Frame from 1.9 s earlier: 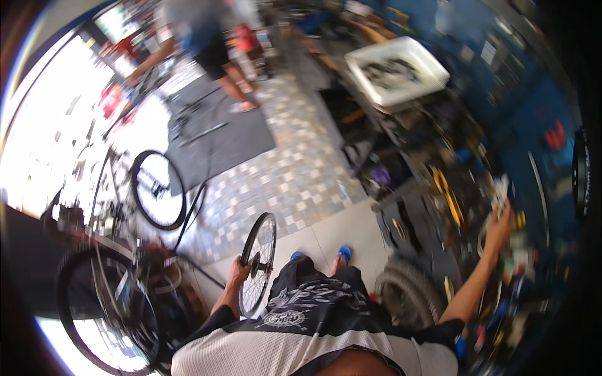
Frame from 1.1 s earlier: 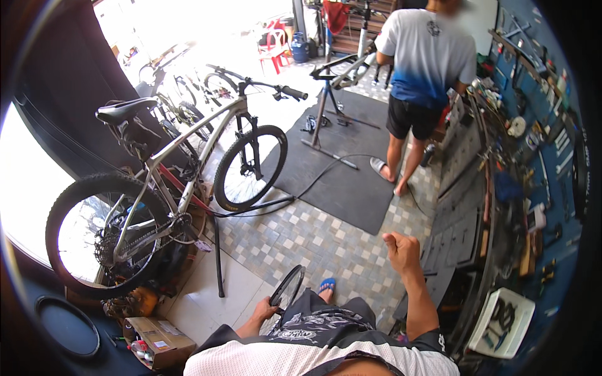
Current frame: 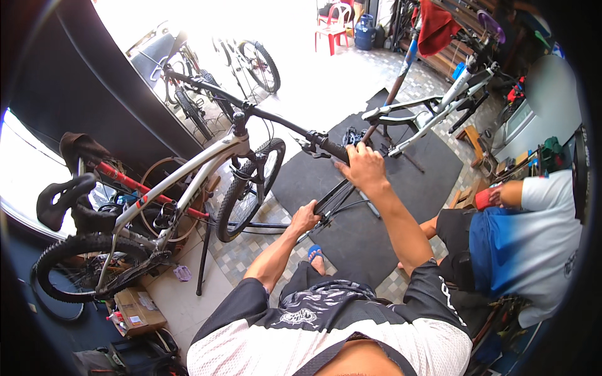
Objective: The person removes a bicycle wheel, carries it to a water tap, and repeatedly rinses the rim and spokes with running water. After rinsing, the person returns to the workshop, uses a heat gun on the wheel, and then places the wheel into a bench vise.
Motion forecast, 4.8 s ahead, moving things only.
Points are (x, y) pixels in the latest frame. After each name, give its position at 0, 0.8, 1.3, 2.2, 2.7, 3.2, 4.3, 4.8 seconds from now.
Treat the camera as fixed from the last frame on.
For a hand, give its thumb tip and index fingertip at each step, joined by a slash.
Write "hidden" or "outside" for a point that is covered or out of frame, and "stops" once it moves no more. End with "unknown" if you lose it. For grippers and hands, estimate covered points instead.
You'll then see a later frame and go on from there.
black bicycle wheel without tire: (328, 212) (311, 166) (311, 135) (296, 90) (305, 53) (354, 30) (479, 62) (499, 69)
silver mountain bike: (183, 193) (176, 185) (165, 174) (180, 154) hidden hidden hidden hidden
left hand: (319, 215)/(316, 206) (311, 160)/(308, 151) (303, 131)/(300, 125) (292, 88)/(287, 86) (298, 51)/(296, 50) (347, 28)/(347, 28) (477, 60)/(477, 59) (497, 66)/(496, 66)
right hand: (340, 165)/(350, 150) (293, 116)/(300, 110) (271, 92)/(274, 88) (246, 70)/(240, 62) (314, 31)/(312, 27) (381, 45)/(385, 47) (476, 87)/(471, 94) (500, 105)/(501, 109)

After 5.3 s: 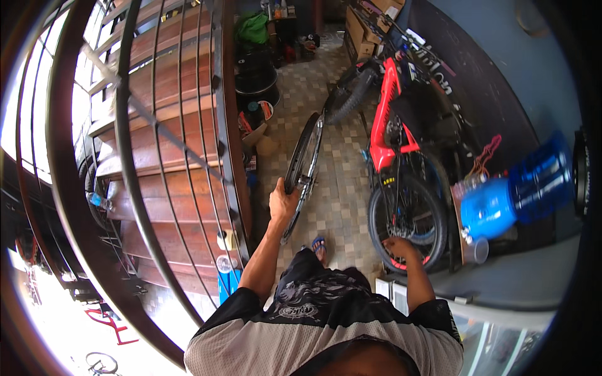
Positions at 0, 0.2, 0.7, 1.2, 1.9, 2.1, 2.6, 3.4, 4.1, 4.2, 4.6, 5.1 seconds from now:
black bicycle wheel without tire: (303, 179) (289, 145) (285, 60) (292, 18) outside outside outside (333, 6) (332, 8) stops
left hand: (292, 189)/(284, 187) (282, 151)/(274, 150) (277, 64)/(273, 65) (285, 21)/(283, 21) outside outside outside (332, 4)/(328, 4) (333, 8)/(328, 8) (334, 8)/(330, 9) stops
right hand: (382, 245)/(383, 244) (386, 224)/(387, 225) (341, 118)/(344, 121) (318, 53)/(319, 57) (335, 20)/(335, 22) (333, 12)/(334, 14) outside outside (338, 3)/(338, 4) (337, 5)/(337, 5) (335, 5)/(337, 6) (338, 16)/(338, 16)

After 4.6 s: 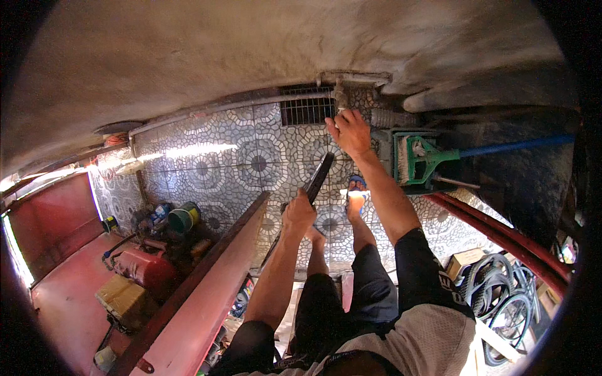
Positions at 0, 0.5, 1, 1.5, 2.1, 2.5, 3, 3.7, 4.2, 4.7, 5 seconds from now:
black bicycle wheel without tire: (307, 197) (304, 199) (299, 201) (304, 200) (301, 200) (305, 194) (313, 200) (324, 201) (314, 198) (309, 201) (308, 193)
white tap handle: (342, 116) (342, 128) stops
left hand: (308, 207)/(301, 196) (309, 210)/(298, 198) (312, 199)/(304, 191) (301, 235)/(292, 218) (299, 234)/(293, 219) (296, 232)/(289, 218) (340, 214)/(331, 203) (330, 127)/(336, 126) (332, 130)/(339, 133) (304, 207)/(306, 189) (294, 247)/(287, 234)
right hand: (326, 122)/(338, 124) (343, 130)/(342, 129) (315, 140)/(316, 142) (336, 141)/(336, 144) (334, 138)/(332, 145) (342, 135)/(336, 140) (350, 151)/(343, 156) (354, 157)/(348, 160) (354, 158)/(348, 160) (351, 145)/(343, 149) (338, 135)/(334, 137)

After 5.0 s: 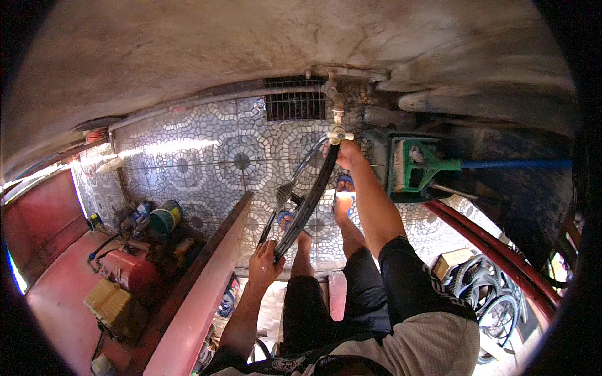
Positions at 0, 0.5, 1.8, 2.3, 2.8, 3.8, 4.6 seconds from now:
left hand: (282, 258)/(274, 244) (323, 240)/(307, 215) (297, 260)/(285, 246) (313, 227)/(300, 211) (309, 223)/(296, 210) (299, 219)/(289, 202) (286, 250)/(277, 231)
right hand: (332, 134)/(327, 136) (336, 135)/(333, 142) (328, 135)/(326, 140) (327, 131)/(326, 136) (322, 139)/(321, 148) (314, 152)/(319, 148) (325, 141)/(323, 148)

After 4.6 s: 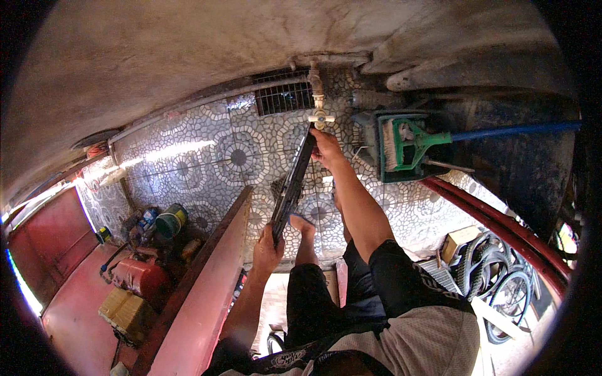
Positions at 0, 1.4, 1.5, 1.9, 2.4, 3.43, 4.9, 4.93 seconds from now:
left hand: (282, 238)/(272, 220) (299, 196)/(285, 182) (279, 226)/(266, 216) (277, 235)/(267, 229) (275, 237)/(267, 228) (286, 233)/(277, 223) (288, 222)/(280, 211) (289, 223)/(280, 211)
right hand: (310, 129)/(310, 136) (305, 128)/(304, 126) (304, 122)/(301, 118) (295, 141)/(296, 135) (312, 130)/(314, 135) (313, 125)/(310, 129) (301, 160)/(311, 149) (304, 158)/(315, 148)

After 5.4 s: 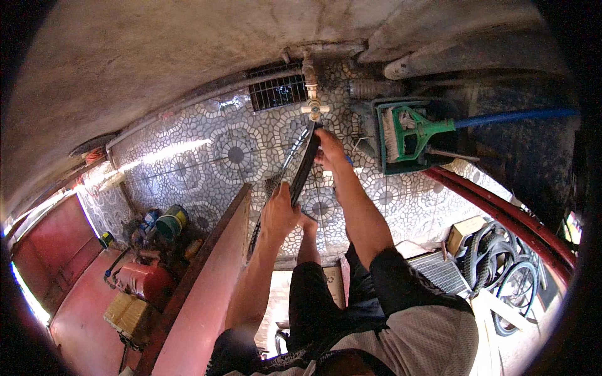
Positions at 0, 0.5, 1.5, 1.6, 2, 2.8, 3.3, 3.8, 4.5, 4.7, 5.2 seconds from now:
black bicycle wheel without tire: (288, 188) (280, 186) (285, 182) (291, 182) (282, 185) (288, 187) (291, 186) (279, 180) (292, 176) (288, 181) (291, 183)
left hand: (295, 205)/(284, 190) (278, 218)/(269, 205) (289, 195)/(279, 179) (289, 197)/(279, 176) (276, 224)/(266, 205) (293, 211)/(282, 190) (296, 209)/(287, 188) (283, 186)/(271, 170) (299, 185)/(287, 174) (297, 183)/(285, 176) (295, 190)/(285, 177)
right hand: (312, 131)/(310, 135) (300, 125)/(303, 127) (304, 128)/(303, 132) (310, 123)/(310, 126) (300, 127)/(310, 125) (309, 127)/(326, 127) (307, 126)/(316, 127) (273, 155)/(268, 149) (289, 141)/(307, 121) (280, 158)/(298, 138) (288, 139)/(305, 125)

